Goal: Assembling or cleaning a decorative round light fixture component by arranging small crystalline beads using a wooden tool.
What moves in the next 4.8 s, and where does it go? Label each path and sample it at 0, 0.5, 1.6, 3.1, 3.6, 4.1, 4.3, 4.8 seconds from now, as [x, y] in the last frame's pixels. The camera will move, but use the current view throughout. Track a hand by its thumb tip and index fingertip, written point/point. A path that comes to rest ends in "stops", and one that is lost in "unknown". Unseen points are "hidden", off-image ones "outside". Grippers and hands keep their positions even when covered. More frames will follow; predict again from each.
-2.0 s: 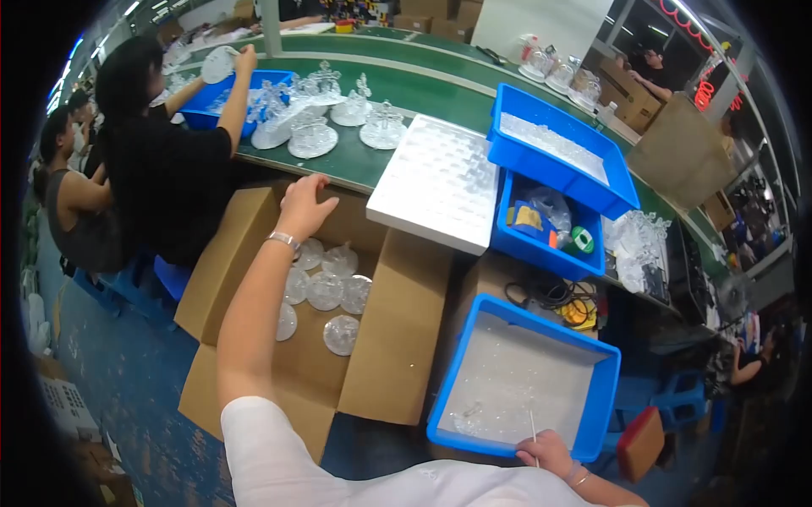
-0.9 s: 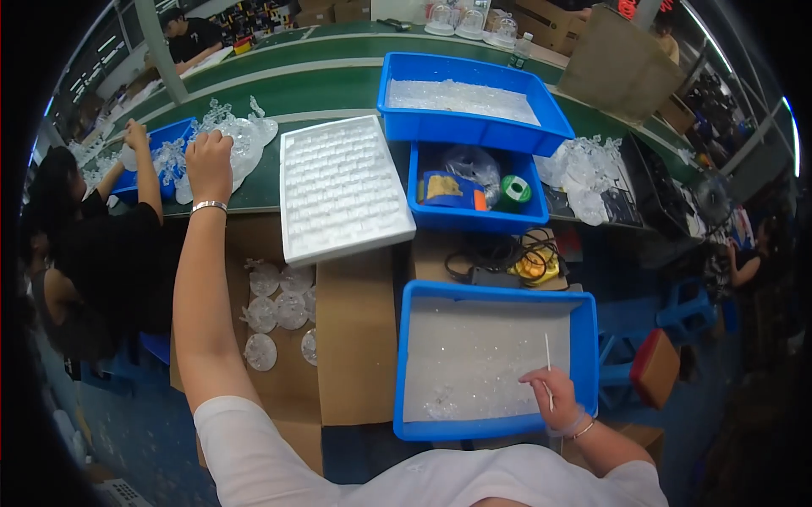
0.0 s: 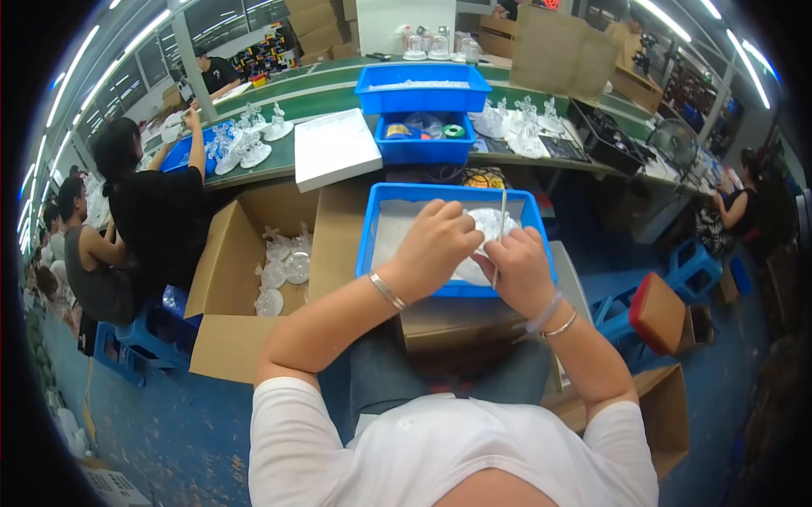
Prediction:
clear crystal ornament with round base: [486, 241] [487, 259] [516, 274] [497, 217] [480, 223] [437, 200] [438, 211] [445, 234]
thin wooden stick: [500, 237] [528, 240] [561, 260] [516, 194] [502, 192] [522, 177] [512, 205] [502, 211]
left hand: [468, 252]/[476, 241] [366, 441]/[392, 385] [345, 170]/[323, 158] [494, 201]/[492, 175] [474, 186]/[478, 169] [432, 178]/[429, 173] [432, 193]/[428, 188] [440, 212]/[437, 207]
right hand: [480, 258]/[494, 259] [508, 254]/[517, 251] [540, 272]/[547, 272] [492, 198]/[501, 203] [487, 190]/[482, 188] [524, 169]/[520, 169] [506, 193]/[506, 195] [500, 192]/[495, 209]

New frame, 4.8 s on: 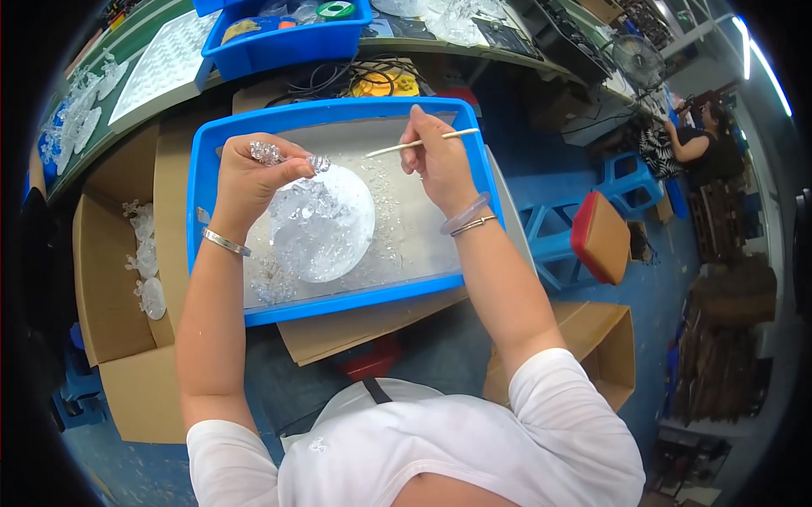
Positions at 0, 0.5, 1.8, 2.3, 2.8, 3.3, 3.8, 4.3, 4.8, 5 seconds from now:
clear crystal ornament with round base: [318, 218] [318, 233] [313, 241] [314, 244] [308, 227] [308, 229] [307, 230] [307, 227] [303, 212] [302, 205]
thin wooden stick: [422, 142] [402, 155] [400, 157] [400, 159] [406, 161] [406, 156] stops
left hand: [307, 165]/[301, 156] [316, 185]/[308, 170] [318, 186]/[307, 172] [319, 188]/[308, 176] [308, 166]/[298, 163] unknown
right hand: [420, 109]/[410, 139] [394, 122]/[391, 157] [391, 121]/[389, 158] [390, 122]/[394, 160] [391, 127]/[397, 163] [393, 123]/[398, 158] [392, 122]/[396, 157] [393, 121]/[397, 157] [394, 124]/[399, 161] [400, 118]/[403, 156]

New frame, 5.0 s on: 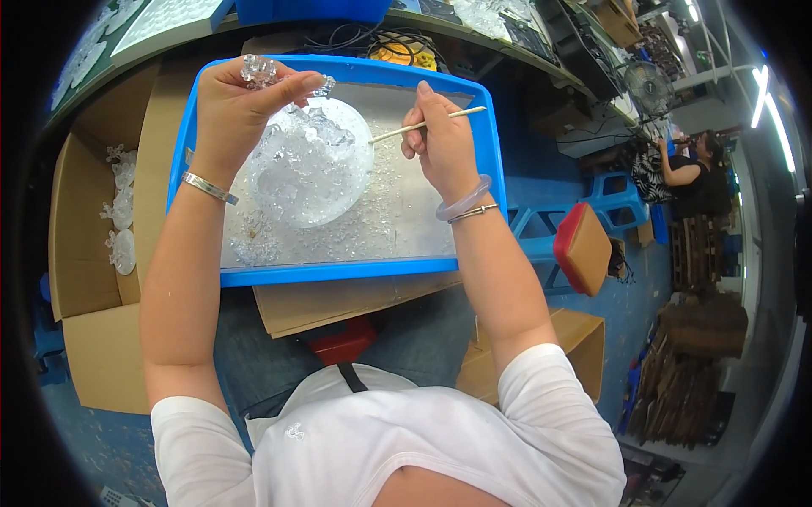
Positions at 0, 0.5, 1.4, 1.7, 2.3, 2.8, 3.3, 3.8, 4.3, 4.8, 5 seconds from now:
clear crystal ornament with round base: [308, 156] [308, 157] [305, 142] [306, 142] [302, 133] [312, 92] [353, 108] [344, 124] [344, 132] stops
thin wooden stick: [428, 124] [426, 124] [419, 136] [416, 138] [396, 151] [417, 126] [445, 116] [467, 111] stops
left hand: [313, 83]/[306, 82] [313, 84]/[305, 80] [301, 62]/[294, 64] [306, 63]/[296, 63] [292, 51]/[283, 57] [263, 33]/[271, 31] [310, 46]/[326, 23] [305, 57]/[322, 82] [298, 63]/[327, 84] [291, 61]/[325, 78] [282, 60]/[318, 77]
right hand: [424, 88]/[419, 126] [425, 87]/[419, 124] [419, 95]/[412, 135] [410, 98]/[405, 141] [383, 111]/[387, 153] [405, 94]/[374, 108] [425, 89]/[409, 94] [471, 78]/[444, 103] [463, 79]/[442, 113] stops

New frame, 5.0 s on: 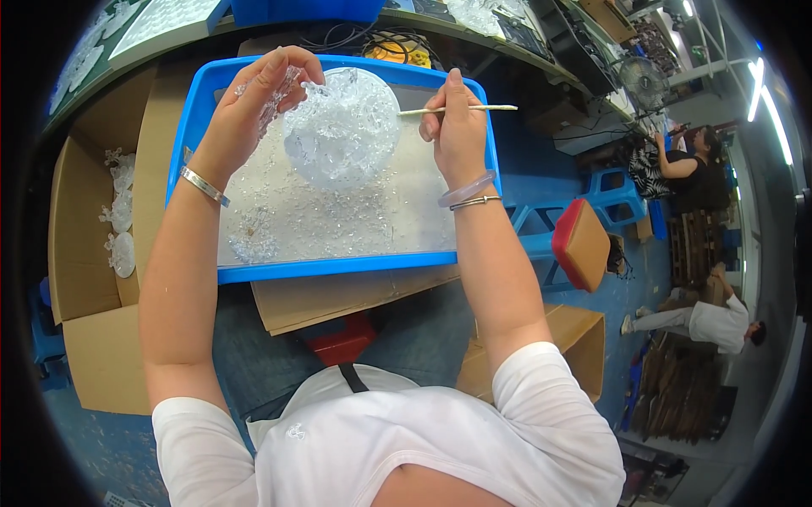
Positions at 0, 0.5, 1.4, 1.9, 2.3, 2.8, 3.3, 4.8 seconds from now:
left hand: [277, 58]/[313, 75] [266, 45]/[309, 88] [269, 42]/[309, 85] [272, 44]/[314, 87] [258, 40]/[304, 75] stops

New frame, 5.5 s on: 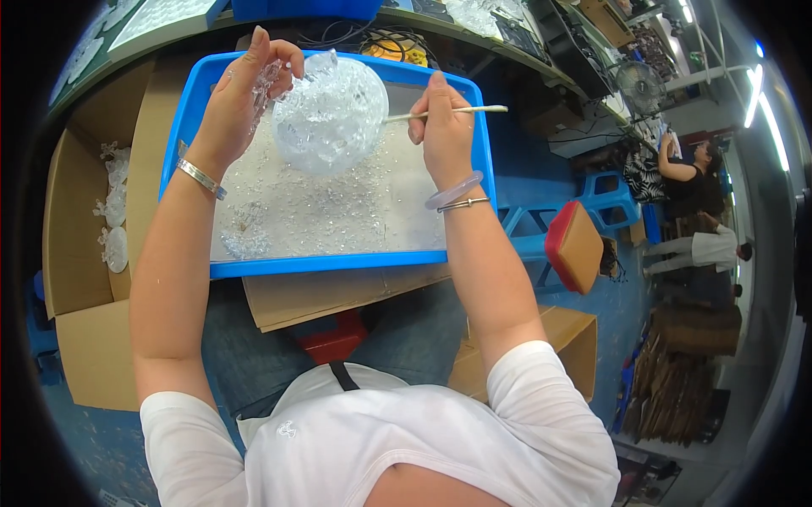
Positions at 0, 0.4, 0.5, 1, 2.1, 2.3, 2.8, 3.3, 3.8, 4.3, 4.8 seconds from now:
clear crystal ornament with round base: [326, 113] [324, 108] [323, 105] [323, 110] [327, 107] [327, 104] [327, 104] [321, 98] stops
left hand: [259, 31]/[296, 71] [256, 29]/[296, 68] [252, 30]/[293, 67] [252, 29]/[292, 67] [254, 29]/[296, 69] [249, 30]/[291, 67] [253, 29]/[291, 71] [247, 26]/[285, 63] [237, 25]/[279, 62] [243, 26]/[285, 58] [244, 25]/[285, 61]
right hand: [437, 77]/[417, 115] [436, 77]/[416, 114] [428, 78]/[411, 117] [421, 79]/[407, 121] [454, 75]/[426, 107] [441, 76]/[418, 112] [457, 75]/[424, 107] [445, 77]/[419, 111] [439, 79]/[419, 115] [425, 81]/[405, 118] [441, 78]/[416, 113]

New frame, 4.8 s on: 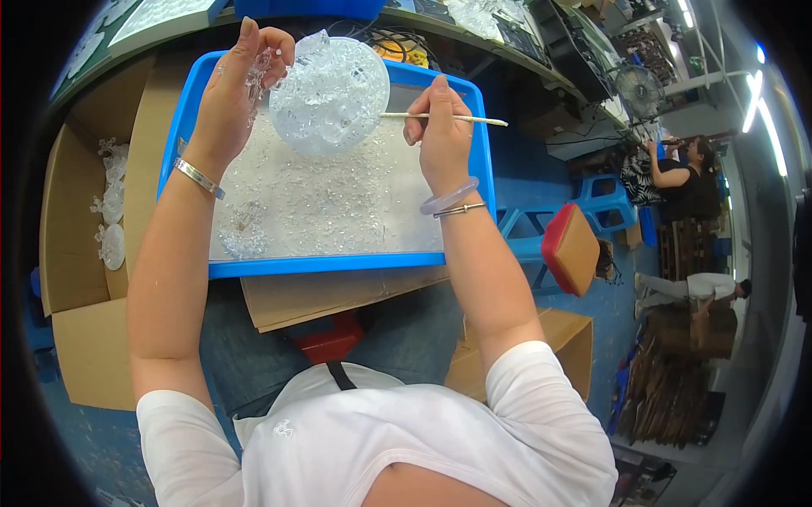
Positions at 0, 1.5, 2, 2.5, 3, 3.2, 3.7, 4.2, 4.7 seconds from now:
clear crystal ornament with round base: [325, 95] [325, 93] [321, 89] [319, 94] [321, 91] [322, 94] [325, 98] [322, 80] [313, 78]
thin wooden stick: [443, 117] [414, 125] [444, 120] [437, 122] [436, 118] [417, 127] [447, 120] [438, 112] [449, 121]
left hand: [249, 23]/[288, 60] [248, 26]/[291, 59] [250, 18]/[282, 57] [249, 23]/[283, 61] [249, 20]/[282, 59] [249, 21]/[281, 60] [255, 24]/[288, 62] [248, 17]/[286, 52] [237, 50]/[279, 69]
right hand: [443, 80]/[418, 115] [405, 88]/[389, 128] [436, 83]/[414, 123] [426, 85]/[405, 123] [422, 85]/[403, 120] [407, 91]/[395, 129] [445, 82]/[418, 118] [433, 76]/[415, 117] [441, 96]/[433, 117]

